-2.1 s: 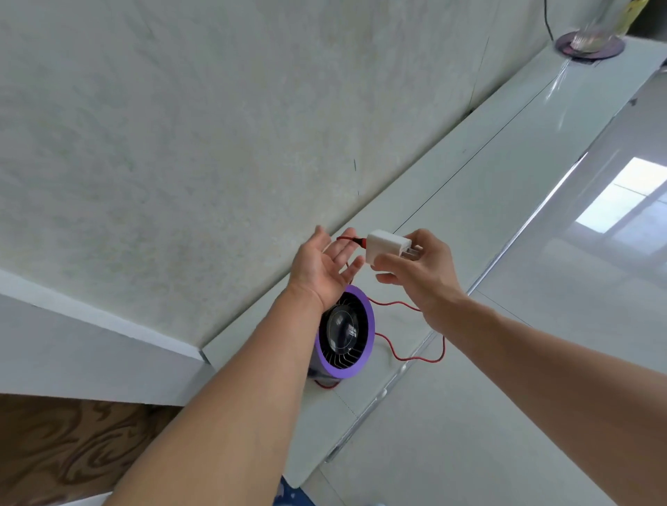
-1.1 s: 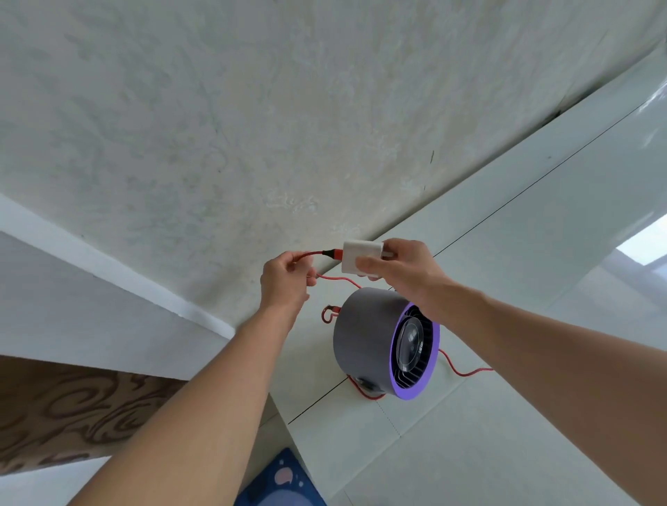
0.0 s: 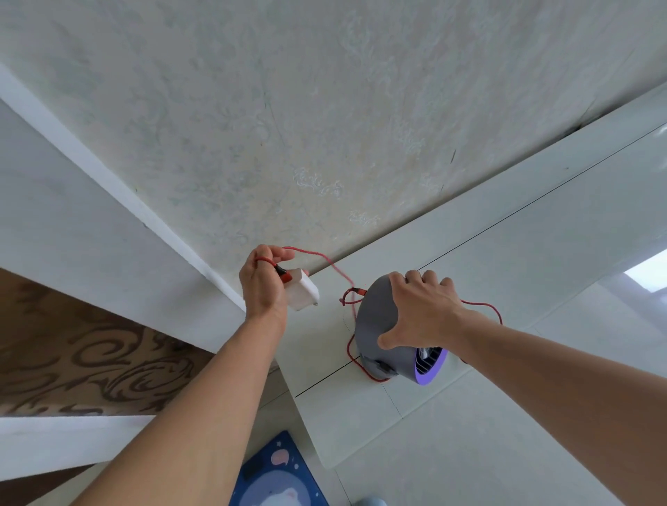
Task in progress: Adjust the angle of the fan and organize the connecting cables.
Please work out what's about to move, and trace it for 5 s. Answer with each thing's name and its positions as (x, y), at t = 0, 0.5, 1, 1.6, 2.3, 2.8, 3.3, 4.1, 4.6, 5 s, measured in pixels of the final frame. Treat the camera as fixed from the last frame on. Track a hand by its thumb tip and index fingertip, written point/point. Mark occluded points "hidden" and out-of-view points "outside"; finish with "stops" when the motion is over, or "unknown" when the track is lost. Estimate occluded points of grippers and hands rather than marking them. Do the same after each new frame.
grey and purple desk fan: (399, 334) (393, 327) (400, 321) (400, 321) (400, 321) (400, 321) (400, 321) (400, 321) (399, 318) (398, 314)
white power adapter: (300, 290) (276, 330) (310, 358) (399, 415) (597, 417) outside (569, 439) (534, 405) (565, 400) (588, 399)
red cable: (323, 257) (315, 300) (316, 304) (309, 359) (424, 401) (465, 380) (499, 384) (481, 368) (495, 373) (508, 356)
left hand: (264, 252)/(284, 256) (233, 282)/(256, 293) (275, 305)/(295, 309) (320, 378)/(306, 392) (333, 388)/(316, 386) (420, 447)/(425, 476) (544, 474)/(549, 504) (436, 379)/(402, 348) (407, 334)/(358, 292) (404, 327)/(342, 282)
right hand: (378, 338)/(395, 286) (369, 330)/(389, 286) (307, 339)/(332, 362) (373, 428)/(387, 425) (582, 432)/(594, 436) (652, 407)/outside (556, 419)/(545, 444) (531, 387)/(524, 405) (557, 380)/(549, 399) (581, 379)/(575, 400)

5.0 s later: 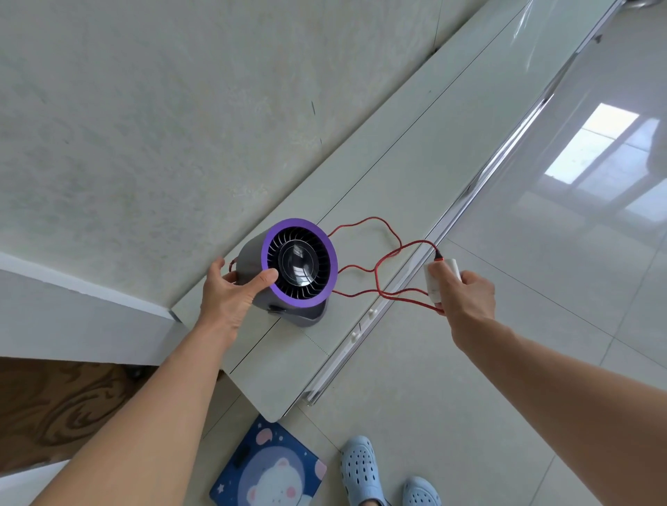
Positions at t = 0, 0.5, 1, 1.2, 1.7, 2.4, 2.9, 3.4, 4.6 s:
white power adapter: (442, 280) (445, 263) (443, 241) (437, 238) (435, 225) (455, 151) (395, 52) outside outside
red cable: (378, 268) (378, 259) (377, 244) (369, 242) (363, 234) (364, 108) (273, 63) (125, 10) (75, 465)
left hand: (279, 273)/(227, 254) (280, 285)/(249, 246) (290, 284)/(237, 254) (290, 284)/(233, 259) (299, 256)/(277, 246) (282, 79)/(356, 101) (118, 4)/(179, 17) outside outside
right hand: (432, 265)/(436, 284) (434, 248)/(439, 267) (431, 225)/(438, 243) (426, 223)/(433, 239) (424, 209)/(431, 226) (444, 127)/(440, 149) (369, 25)/(384, 68) outside/(285, 5) outside/(342, 20)

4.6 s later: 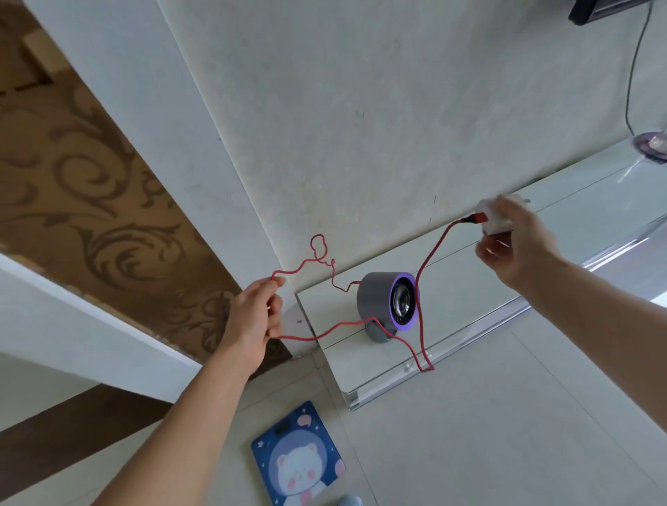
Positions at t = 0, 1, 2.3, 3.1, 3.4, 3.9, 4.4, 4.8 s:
white power adapter: (500, 214) (351, 306) (330, 217) (386, 231) (337, 299) (356, 332) (350, 341) (350, 335)
red cable: (354, 323) (355, 383) (312, 299) (305, 297) (309, 299) (333, 307) (337, 311) (342, 308)
left hand: (274, 282)/(286, 284) (308, 314)/(329, 332) (335, 322)/(343, 320) (292, 324)/(298, 333) (300, 315)/(305, 320) (314, 327)/(323, 333) (321, 322)/(329, 325) (331, 314)/(334, 315)
right hand: (490, 197)/(490, 212) (332, 326)/(337, 327) (305, 222)/(314, 229) (369, 231)/(374, 245) (334, 296)/(332, 315) (346, 338)/(345, 338) (340, 340)/(350, 339) (344, 335)/(351, 337)

